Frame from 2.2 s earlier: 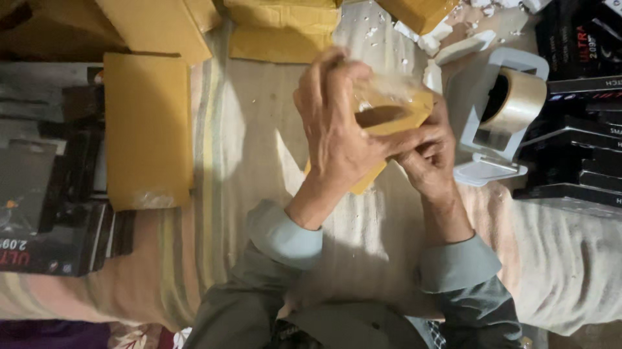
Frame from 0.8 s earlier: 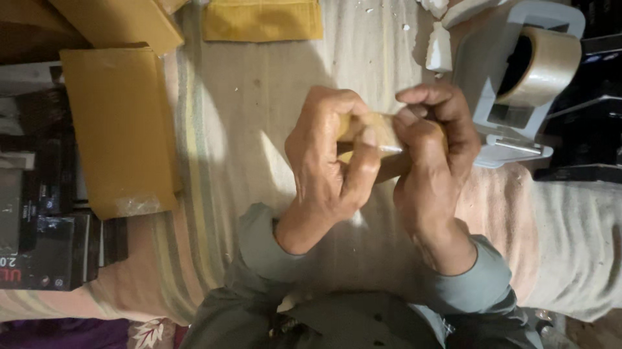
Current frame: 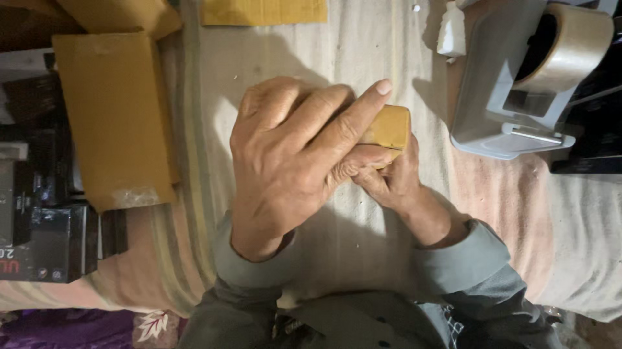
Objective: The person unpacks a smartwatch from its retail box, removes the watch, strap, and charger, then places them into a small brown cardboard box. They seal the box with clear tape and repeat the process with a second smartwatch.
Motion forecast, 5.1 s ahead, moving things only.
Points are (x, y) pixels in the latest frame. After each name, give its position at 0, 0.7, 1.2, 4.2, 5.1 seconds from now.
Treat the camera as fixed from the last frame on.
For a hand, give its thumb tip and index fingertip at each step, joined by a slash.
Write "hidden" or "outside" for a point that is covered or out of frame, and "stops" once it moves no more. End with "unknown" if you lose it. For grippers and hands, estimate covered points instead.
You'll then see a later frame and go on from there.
small yellow-brown cardboard package: (374, 131) (346, 115) (351, 94) hidden hidden
left hand: (374, 148)/(371, 86) (300, 71)/(276, 27) (284, 56)/(272, 25) (332, 63)/(343, 35) (388, 110)/(354, 45)
right hand: (348, 168)/(358, 118) (408, 87)/(402, 93) (441, 65)/(425, 51) unknown

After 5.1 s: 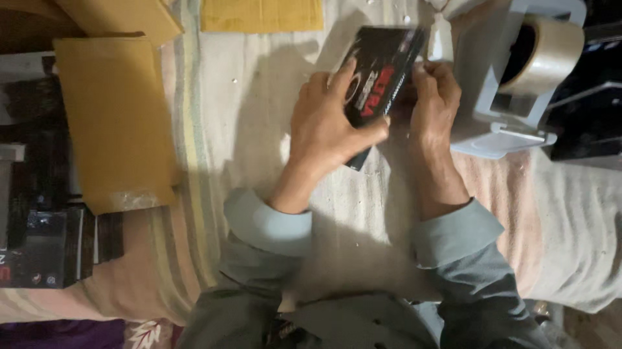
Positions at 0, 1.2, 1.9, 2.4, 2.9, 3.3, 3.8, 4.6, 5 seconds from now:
black ULTRA smartwatch box sleeve: (377, 92) (357, 96) (343, 91) (302, 76) (274, 67) (266, 76) stops
white plastic watch tray: hidden (370, 97) (377, 96) (398, 99) (350, 117) (430, 90) (275, 86) (315, 88) (318, 92)
smartwatch body: hidden hidden hidden (386, 47) (361, 67) (341, 83) (336, 86) (385, 69) (421, 66)
white charger with cable: hidden hidden (369, 118) (404, 132) (366, 134) (336, 136) (336, 136) hidden hidden
white paper leaflet: hidden hidden hidden (378, 123) (374, 141) (371, 157) stops
left hand: (379, 123)/(346, 61) (359, 108)/(346, 75) (344, 101)/(338, 64) (317, 101)/(278, 56) (297, 65)/(257, 38) (288, 69)/(288, 50) (263, 60)/(267, 60) (297, 66)/(308, 62) (302, 75)/(307, 72)
right hand: (422, 64)/(411, 66) (390, 103)/(392, 63) (392, 97)/(367, 75) (412, 101)/(405, 90) (333, 174)/(362, 86) (405, 115)/(439, 73) (346, 102)/(351, 78) (453, 41)/(389, 47) (423, 62)/(396, 54)

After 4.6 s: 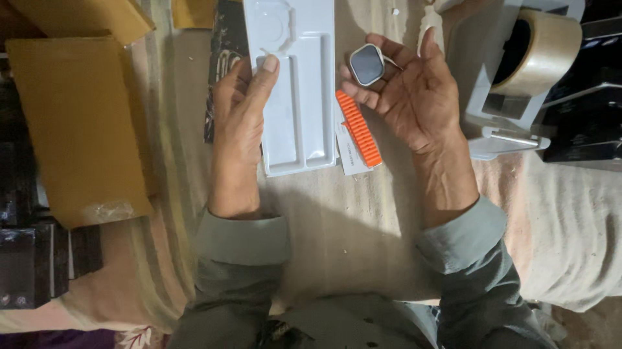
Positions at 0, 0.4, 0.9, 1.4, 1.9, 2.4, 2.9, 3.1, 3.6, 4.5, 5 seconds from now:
white plastic watch tray: (294, 85) (296, 89) (328, 111) (309, 97) (311, 97) (310, 94) (306, 95) (314, 103) (326, 112) (327, 105) (371, 131)
smartwatch body: (366, 65) (404, 61) (421, 41) (410, 72) (400, 97) (396, 96) (380, 77) (396, 59) (459, 71) (418, 60) (386, 74)
white foam chunk: (431, 26) (431, 26) (431, 26) (424, 33) (418, 38) (375, 16) stops
left hand: (273, 63)/(286, 57) (278, 72)/(285, 69) (309, 84)/(315, 81) (291, 74)/(298, 71) (294, 73)/(300, 70) (291, 68)/(298, 65) (289, 68)/(295, 71) (298, 73)/(301, 68) (314, 79)/(312, 83) (317, 79)/(310, 77) (359, 119)/(350, 98)
right hand: (436, 34)/(371, 41) (405, 57)/(378, 49) (442, 52)/(396, 55) (411, 75)/(415, 36) (415, 45)/(429, 18) (383, 100)/(405, 78) (408, 59)/(371, 51) (421, 50)/(393, 31) (518, 37)/(438, 42) (462, 27)/(399, 53) (378, 55)/(393, 47)

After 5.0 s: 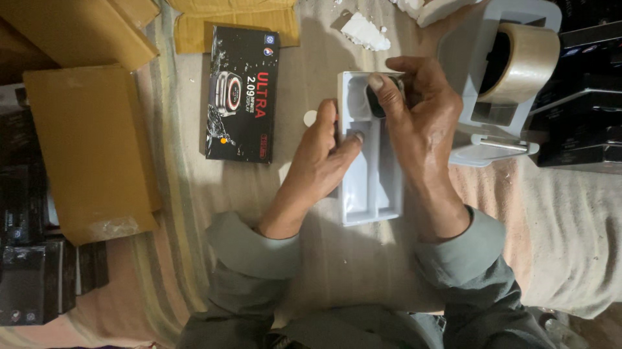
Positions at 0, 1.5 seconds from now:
white plastic watch tray: (371, 147) (265, 108)
smartwatch body: (383, 95) (236, 62)
left hand: (358, 136)/(350, 116) (247, 83)/(247, 80)
right hand: (375, 77)/(390, 69) (346, 145)/(374, 136)

